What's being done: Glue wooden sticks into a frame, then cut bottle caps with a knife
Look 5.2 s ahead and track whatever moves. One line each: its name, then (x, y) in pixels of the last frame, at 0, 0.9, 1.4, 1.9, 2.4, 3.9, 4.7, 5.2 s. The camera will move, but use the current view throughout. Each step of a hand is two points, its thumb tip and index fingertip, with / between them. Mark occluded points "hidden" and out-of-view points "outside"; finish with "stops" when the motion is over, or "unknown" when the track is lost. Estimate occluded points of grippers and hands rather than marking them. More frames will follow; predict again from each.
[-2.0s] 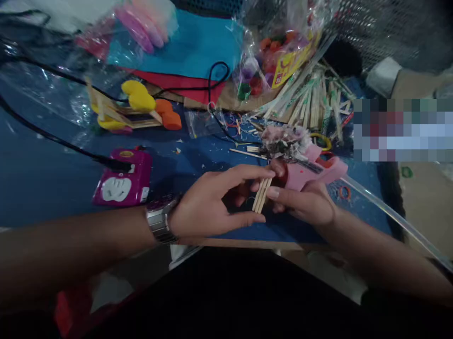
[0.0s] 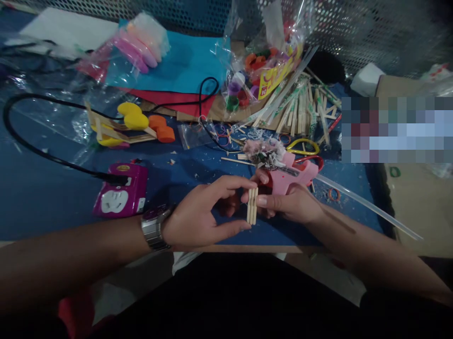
pink hot glue gun: (282, 168) (283, 168) (307, 148) (279, 155) (271, 165) (258, 152) (266, 167) (267, 169)
short panel of glued wooden sticks: (252, 205) (252, 207) (236, 176) (232, 171) (227, 171) (231, 188) (229, 196) (227, 193)
left hand: (251, 228)/(256, 187) (248, 226)/(254, 190) (241, 197)/(236, 159) (237, 187)/(231, 156) (232, 178)/(230, 158) (227, 197)/(226, 195) (239, 223)/(239, 206) (232, 196)/(239, 197)
right hand: (255, 202)/(264, 185) (256, 199)/(262, 185) (274, 155)/(280, 156) (260, 168)/(265, 160) (265, 174)/(272, 171) (264, 169)/(261, 158) (276, 172)/(278, 170) (283, 166)/(276, 170)

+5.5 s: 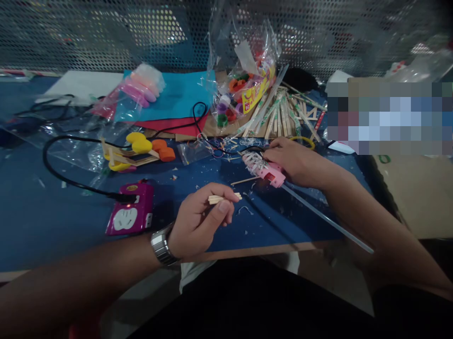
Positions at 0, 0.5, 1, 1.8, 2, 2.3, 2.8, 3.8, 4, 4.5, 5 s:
pink hot glue gun: (264, 169) (270, 160) (276, 152) (276, 144) (295, 124) (292, 141) (284, 152) (285, 153) (286, 152) (282, 153) (280, 156)
short panel of glued wooden sticks: (224, 199) (226, 199) (225, 200) (228, 196) (227, 191) (223, 188) (220, 191) (223, 193) (226, 191) (226, 185) (228, 185)
longer panel of glued wooden sticks: (240, 164) (240, 164) (240, 164) (257, 153) (265, 149) (250, 172) (247, 178) (247, 178) (249, 176) (247, 182) (245, 184)
left hand: (228, 202)/(236, 202) (229, 202)/(238, 202) (231, 205)/(239, 202) (230, 197)/(242, 195) (230, 189)/(240, 188) (228, 188)/(234, 190) (226, 194)/(232, 193) (232, 197)/(234, 192) (234, 195)/(239, 190) (230, 184)/(238, 187) (232, 183)/(239, 184)
right hand: (274, 165)/(270, 169) (275, 164)/(274, 163) (277, 162)/(277, 155) (274, 155)/(281, 149) (272, 141)/(284, 138) (257, 159)/(276, 156) (255, 166)/(268, 165) (257, 165)/(266, 164) (258, 164)/(268, 164) (254, 169)/(265, 166) (250, 174)/(262, 171)

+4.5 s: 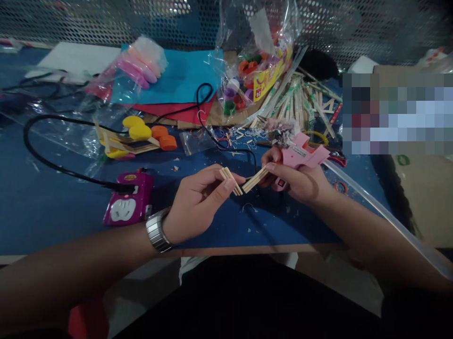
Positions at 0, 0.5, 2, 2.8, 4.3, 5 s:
pink hot glue gun: (296, 149) (292, 152) (294, 152) (291, 160) (283, 154) (284, 161)
short panel of glued wooden sticks: (231, 181) (233, 181) (235, 194) (235, 197) (270, 186) (263, 190)
longer panel of glued wooden sticks: (256, 180) (253, 182) (251, 179) (249, 180) (226, 175) (234, 180)
left hand: (236, 180)/(243, 184) (238, 179)/(245, 180) (250, 187)/(250, 186) (244, 183)/(245, 188) (237, 173)/(227, 175) (244, 179)/(229, 173)
right hand: (263, 165)/(274, 162) (258, 170)/(270, 167) (260, 169)/(269, 167) (253, 184)/(265, 178) (252, 180)/(261, 171) (258, 188)/(255, 176)

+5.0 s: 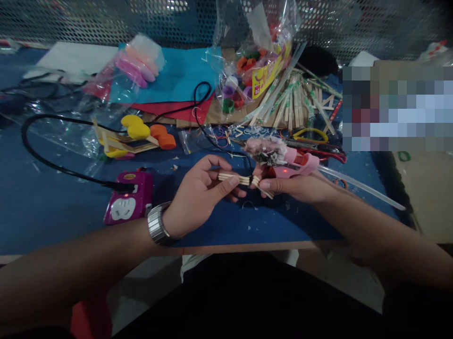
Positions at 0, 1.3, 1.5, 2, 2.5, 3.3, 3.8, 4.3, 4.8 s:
pink hot glue gun: (283, 158) (281, 166) (281, 167) (280, 167) (278, 170) (277, 170) (278, 172) (292, 159) (288, 149)
short panel of glued wooden sticks: (263, 187) (258, 196) (257, 197) (257, 198) (257, 200) (257, 199) (258, 199) (265, 184) (259, 178)
longer panel of glued wooden sticks: (234, 178) (236, 195) (236, 195) (237, 196) (238, 197) (238, 197) (238, 197) (237, 188) (237, 189)
left hand: (244, 177)/(229, 171) (250, 195)/(246, 195) (251, 195)/(246, 195) (250, 196)/(247, 195) (251, 198)/(248, 196) (252, 200)/(248, 196) (251, 199)/(247, 197) (247, 187)/(248, 183) (248, 187)/(248, 186)
right hand: (258, 185)/(255, 174) (257, 197)/(255, 186) (257, 199)/(257, 192) (257, 198)/(255, 191) (256, 201)/(244, 184) (256, 201)/(240, 172) (256, 201)/(242, 181) (264, 184)/(253, 173) (261, 168)/(265, 164)

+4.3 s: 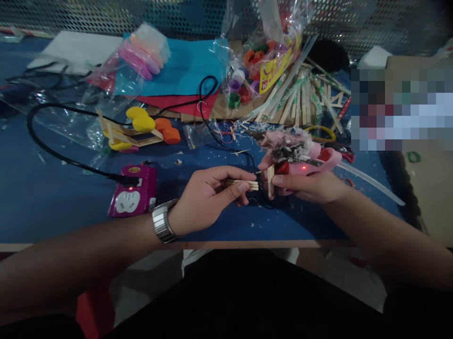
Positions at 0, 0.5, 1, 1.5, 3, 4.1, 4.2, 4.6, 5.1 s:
pink hot glue gun: (301, 156) (296, 145) (288, 153) (285, 156) hidden (298, 152) (293, 155) (286, 164) (280, 166)
short panel of glued wooden sticks: (271, 181) (265, 175) (262, 177) (263, 180) hidden (267, 178) (264, 183) (258, 191) (256, 194)
left hand: (253, 183)/(254, 179) (254, 183)/(253, 183) (252, 183)/(253, 180) (251, 183)/(255, 179) (250, 186)/(260, 183) (252, 180)/(248, 179) (253, 183)/(249, 181) (257, 197)/(255, 187) (258, 206)/(254, 189)
right hand: (270, 181)/(259, 169) (268, 165)/(271, 161) (262, 172)/(259, 167) (261, 175)/(259, 170) unknown

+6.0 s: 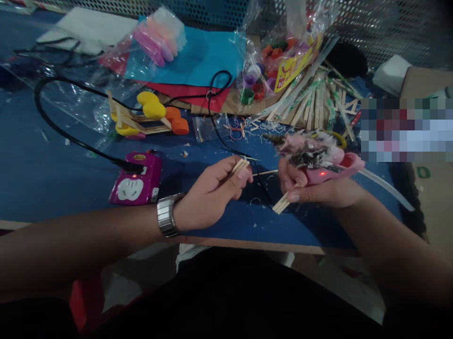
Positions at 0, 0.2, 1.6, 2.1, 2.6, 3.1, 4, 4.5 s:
pink hot glue gun: (319, 159) (305, 174) (315, 179) (314, 183) (314, 184) stops
short panel of glued wooden sticks: (282, 202) (284, 216) stops
longer panel of glued wooden sticks: (236, 170) (234, 163) (246, 173) (245, 175) stops
left hand: (251, 168)/(247, 182) (246, 165)/(241, 177) (246, 167)/(256, 176) stops
right hand: (282, 199)/(303, 187) (280, 214)/(294, 198) (285, 211)/(276, 191) (281, 210)/(286, 202) (282, 210)/(276, 198) unknown

